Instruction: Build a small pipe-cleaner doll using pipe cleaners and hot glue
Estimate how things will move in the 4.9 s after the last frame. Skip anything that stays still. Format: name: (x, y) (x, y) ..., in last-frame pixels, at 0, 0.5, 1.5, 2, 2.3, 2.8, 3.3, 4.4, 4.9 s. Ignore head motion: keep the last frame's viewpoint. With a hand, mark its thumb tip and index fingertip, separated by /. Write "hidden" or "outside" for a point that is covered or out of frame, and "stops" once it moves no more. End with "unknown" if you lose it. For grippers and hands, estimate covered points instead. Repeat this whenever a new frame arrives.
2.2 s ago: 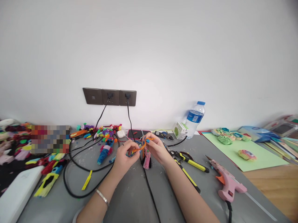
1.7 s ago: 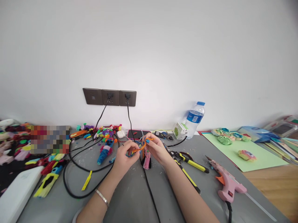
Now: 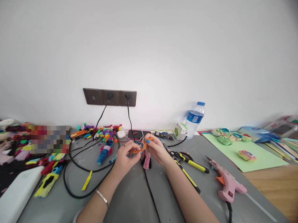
left hand: (137, 152)/(140, 152) (139, 153)/(141, 153) (138, 150)/(137, 149) (140, 151)/(138, 150) (139, 151)/(138, 151) (139, 151)/(139, 151) (140, 157)/(141, 155) stops
right hand: (146, 140)/(146, 141) (145, 141)/(145, 142) (143, 146)/(142, 147) (144, 149)/(142, 149) (143, 149)/(143, 149) (143, 150)/(143, 150) (145, 155)/(146, 155) (146, 154)/(145, 156) (146, 150)/(143, 150)

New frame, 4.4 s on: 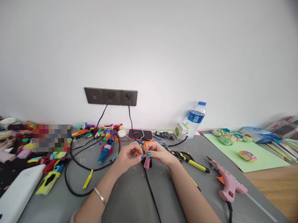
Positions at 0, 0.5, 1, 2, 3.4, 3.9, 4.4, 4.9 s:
small pipe-cleaner doll with orange stem: (143, 151) (143, 150) (143, 150) (140, 145) stops
left hand: (144, 156)/(142, 155) (143, 156)/(142, 155) (144, 154)/(142, 152) (141, 145)/(141, 146) (140, 145)/(140, 144) stops
right hand: (146, 153)/(146, 155) (146, 149)/(144, 150) (146, 149)/(146, 149) (142, 147)/(144, 146) (146, 140)/(146, 140) stops

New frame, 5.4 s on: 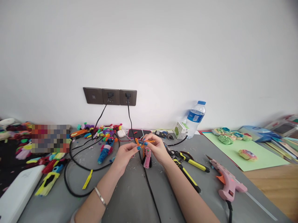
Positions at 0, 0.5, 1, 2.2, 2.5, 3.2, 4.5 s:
left hand: (142, 146)/(142, 149) (146, 152)/(142, 157) (146, 153)/(143, 157) (137, 147)/(139, 149) (137, 147)/(138, 151) (135, 145)/(135, 151) (136, 145)/(136, 143)

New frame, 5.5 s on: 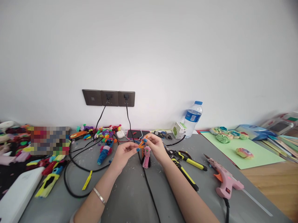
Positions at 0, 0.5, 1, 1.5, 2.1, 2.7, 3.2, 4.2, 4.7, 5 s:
small pipe-cleaner doll with orange stem: (141, 145) (141, 145) (138, 144) (139, 146) (133, 144) stops
large pink hot glue gun: (226, 177) (226, 177) (225, 179) (227, 178) (198, 139) (164, 139) (160, 145) stops
left hand: (139, 148)/(140, 147) (138, 148)/(138, 146) (138, 146)/(137, 145) (138, 148)/(136, 146) (134, 143)/(133, 141) (133, 143)/(132, 141) (134, 144)/(133, 143) stops
right hand: (144, 139)/(143, 140) (148, 134)/(145, 132) (217, 160)/(220, 173) (218, 180)/(231, 197) (193, 150)/(190, 153) (165, 148)/(160, 152) (159, 153)/(165, 162) (159, 153)/(161, 160) stops

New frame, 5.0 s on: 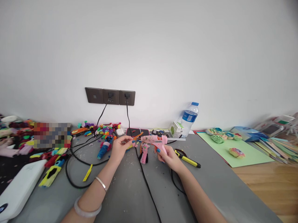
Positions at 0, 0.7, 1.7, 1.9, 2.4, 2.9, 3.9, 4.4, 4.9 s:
large pink hot glue gun: (157, 142) (158, 141) (217, 131) (224, 156) (211, 163) stops
right hand: (158, 149)/(159, 156) (157, 148)/(157, 154) (219, 134)/(207, 141) (219, 152)/(217, 167) (208, 161)/(216, 175) (158, 139)/(155, 137) (143, 138)/(143, 139) (142, 140)/(143, 141) (141, 139)/(142, 142)

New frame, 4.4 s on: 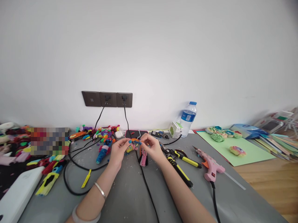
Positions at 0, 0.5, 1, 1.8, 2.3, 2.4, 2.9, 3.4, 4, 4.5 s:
right hand: (140, 142)/(142, 144) (140, 142)/(141, 144) (138, 145)/(138, 148) (135, 146)/(135, 151) (137, 142)/(136, 146) (139, 141)/(137, 144) (139, 142)/(137, 143) (138, 143)/(135, 144) (137, 144)/(134, 146) (136, 145)/(133, 147)

